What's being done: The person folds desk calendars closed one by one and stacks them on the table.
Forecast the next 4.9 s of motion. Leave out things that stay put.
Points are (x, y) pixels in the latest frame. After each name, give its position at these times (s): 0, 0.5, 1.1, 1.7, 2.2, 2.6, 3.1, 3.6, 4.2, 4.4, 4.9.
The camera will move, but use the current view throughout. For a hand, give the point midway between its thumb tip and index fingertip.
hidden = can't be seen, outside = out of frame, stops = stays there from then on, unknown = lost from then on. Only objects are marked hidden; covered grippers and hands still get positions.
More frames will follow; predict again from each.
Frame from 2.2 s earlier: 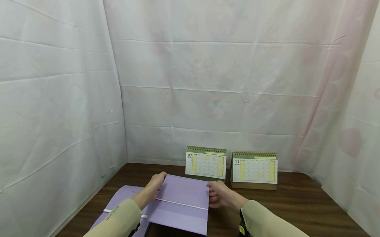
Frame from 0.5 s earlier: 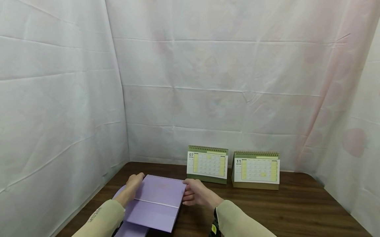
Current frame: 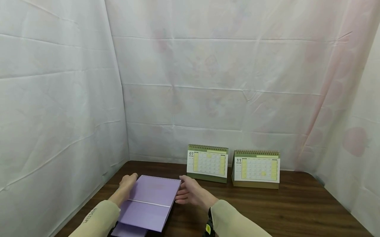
purple desk calendar: (149, 202) (143, 202) (138, 203) (132, 206) (132, 207) (133, 207) (128, 209) stops
left hand: (130, 180) (124, 181) (118, 181) (115, 182) (116, 185) (119, 188) (136, 177) (176, 159) (185, 148) stops
right hand: (179, 184) (175, 183) (169, 184) (164, 185) (162, 187) (159, 191) (176, 181) (202, 163) (219, 148) (222, 147) (228, 148)

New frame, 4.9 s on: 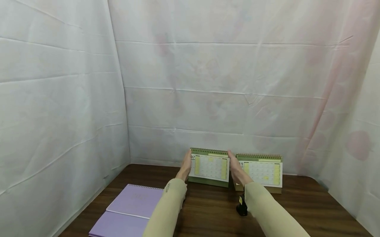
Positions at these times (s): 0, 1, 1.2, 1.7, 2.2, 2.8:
left hand: (189, 151) (188, 152) (188, 152) (188, 153) (191, 156) (193, 161)

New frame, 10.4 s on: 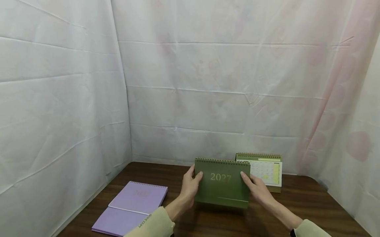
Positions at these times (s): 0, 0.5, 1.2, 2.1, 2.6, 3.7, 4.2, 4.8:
green 2027 desk calendar: (222, 184) (222, 187) (225, 200) (225, 211) (225, 213) (225, 216) stops
left hand: (198, 168) (199, 169) (203, 182) (200, 193) (197, 190) (216, 194) (220, 203) (220, 205)
right hand: (242, 177) (243, 179) (245, 190) (245, 203) (246, 206) (233, 195) (228, 205) (227, 207)

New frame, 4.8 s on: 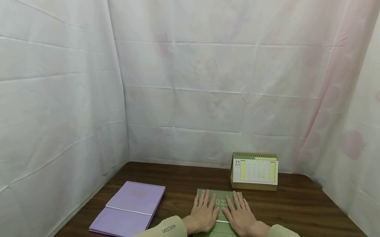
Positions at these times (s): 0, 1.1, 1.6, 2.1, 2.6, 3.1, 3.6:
green 2027 desk calendar: (221, 217) (223, 217) (222, 216) (222, 216) (219, 213) (210, 208) (200, 204)
left hand: (217, 204) (209, 198) (200, 193) (198, 192) (196, 191) (187, 185) (179, 181)
right hand: (224, 205) (232, 202) (244, 202) (242, 202) (239, 201) (230, 194) (222, 190)

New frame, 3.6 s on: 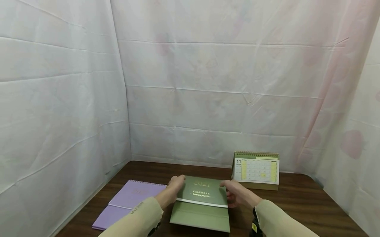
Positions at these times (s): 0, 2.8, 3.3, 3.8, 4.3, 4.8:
green 2027 desk calendar: (201, 203) (144, 198) (141, 201) (139, 203) (136, 205) (136, 205)
right hand: (223, 189) (169, 181) (163, 183) (162, 187) (180, 175) (215, 158)

